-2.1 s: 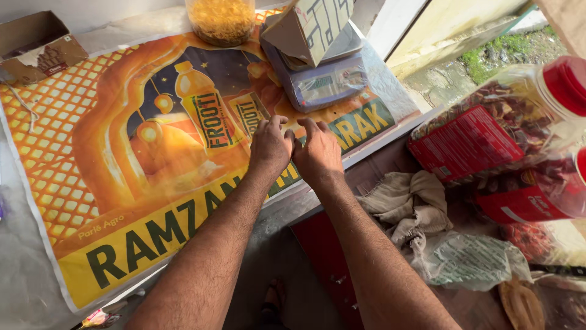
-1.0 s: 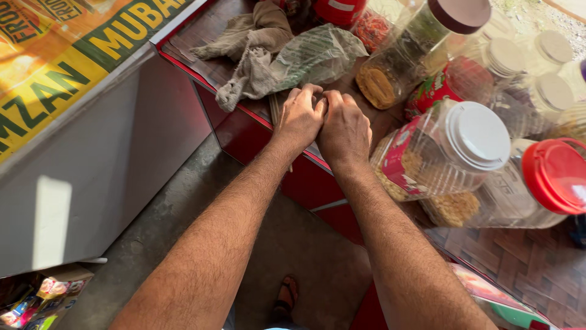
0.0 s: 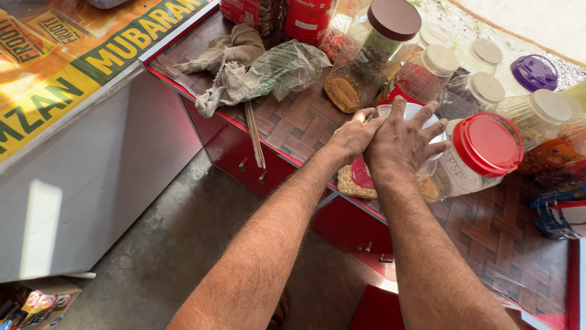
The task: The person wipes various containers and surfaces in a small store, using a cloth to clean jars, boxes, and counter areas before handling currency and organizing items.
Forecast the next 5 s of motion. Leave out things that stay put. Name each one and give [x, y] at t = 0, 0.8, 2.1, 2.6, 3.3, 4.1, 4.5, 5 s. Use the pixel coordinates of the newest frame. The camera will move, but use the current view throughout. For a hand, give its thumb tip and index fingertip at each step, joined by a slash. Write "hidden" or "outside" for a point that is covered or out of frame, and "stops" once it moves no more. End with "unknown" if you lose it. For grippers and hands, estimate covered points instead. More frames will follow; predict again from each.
clear snack jar with white lid and magenta label: [385, 156] [184, 75] outside stops
light grey wiping cloth: [223, 89] [223, 89] [223, 89] [223, 89] [229, 96] [235, 103] [218, 92] outside
left hand: [387, 118]/[372, 108] [187, 80]/[169, 64] outside outside [144, 45]/[117, 2] [225, 102]/[232, 86] [217, 83]/[212, 66] outside
right hand: [377, 126]/[400, 99] [193, 79]/[185, 27] [4, 40]/outside outside [149, 49]/outside [238, 91]/[238, 83] [189, 54]/[193, 43] outside

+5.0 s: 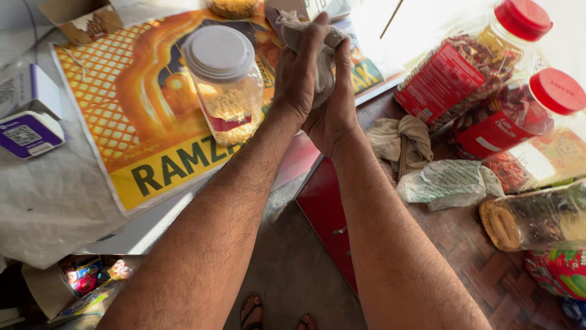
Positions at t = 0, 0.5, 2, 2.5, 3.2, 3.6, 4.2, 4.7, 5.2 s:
clear snack jar with white lid and magenta label: [225, 90] [225, 90] [208, 101] [214, 100] [216, 100] [211, 98] [212, 104] [218, 99] [209, 97]
light grey wiping cloth: [318, 55] [279, 17] [188, 36] [199, 28] [216, 17] [206, 38] [199, 45] [222, 43] [205, 25]
left hand: [321, 27]/[323, 42] [234, 7]/[272, 35] [188, 47]/[188, 15] [213, 25]/outside [196, 34]/[192, 23] [217, 92]/[195, 19] [226, 104]/[187, 1] [229, 110]/[190, 10] [223, 87]/[181, 40]
right hand: [352, 55]/[304, 56] outside [193, 66]/[198, 18] [198, 73]/[197, 36] [208, 44]/[207, 15] [211, 57]/[223, 1] [196, 64]/[200, 56] [240, 36]/[250, 26] [226, 55]/[230, 27]

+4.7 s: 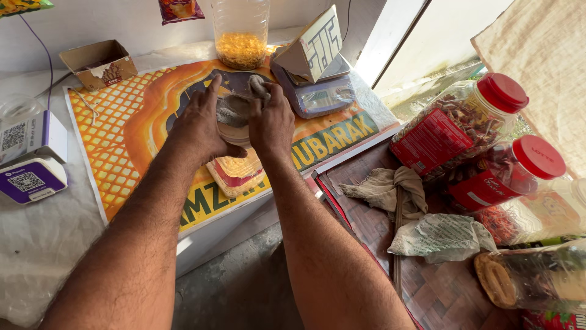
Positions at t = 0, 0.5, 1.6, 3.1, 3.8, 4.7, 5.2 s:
clear snack jar with white lid and magenta label: [234, 149] [225, 147] [219, 122] [213, 128] [210, 123] [218, 129] [209, 125]
light grey wiping cloth: [242, 103] [228, 89] [237, 81] [235, 71] [198, 66] [216, 80] [205, 76]
left hand: [243, 159]/[214, 73] [238, 138]/[203, 95] [224, 75]/[202, 74] [204, 70]/[206, 67] [189, 69]/[184, 67] [204, 72]/[186, 60] [217, 91]/[198, 59]
right hand: [258, 96]/[267, 86] [245, 112]/[250, 88] [249, 79]/[244, 93] [211, 86]/[221, 80] [195, 68]/[201, 62] [199, 93]/[200, 81] [202, 86]/[215, 76]

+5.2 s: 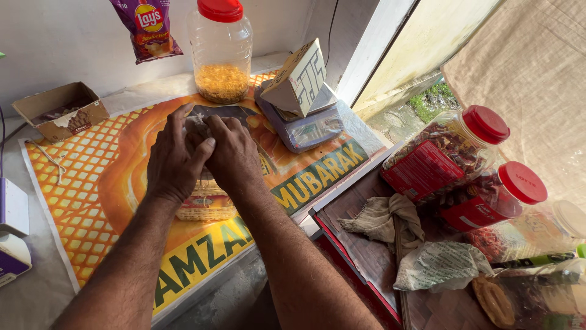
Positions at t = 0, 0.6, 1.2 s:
clear snack jar with white lid and magenta label: [203, 178] [213, 170] [219, 159]
light grey wiping cloth: [198, 126] [198, 118] [236, 107]
left hand: [211, 141]/[188, 106] [227, 147]/[173, 95] [234, 166]/[202, 107]
right hand: [195, 138]/[208, 125] [196, 129]/[204, 117] [226, 107]/[244, 106]

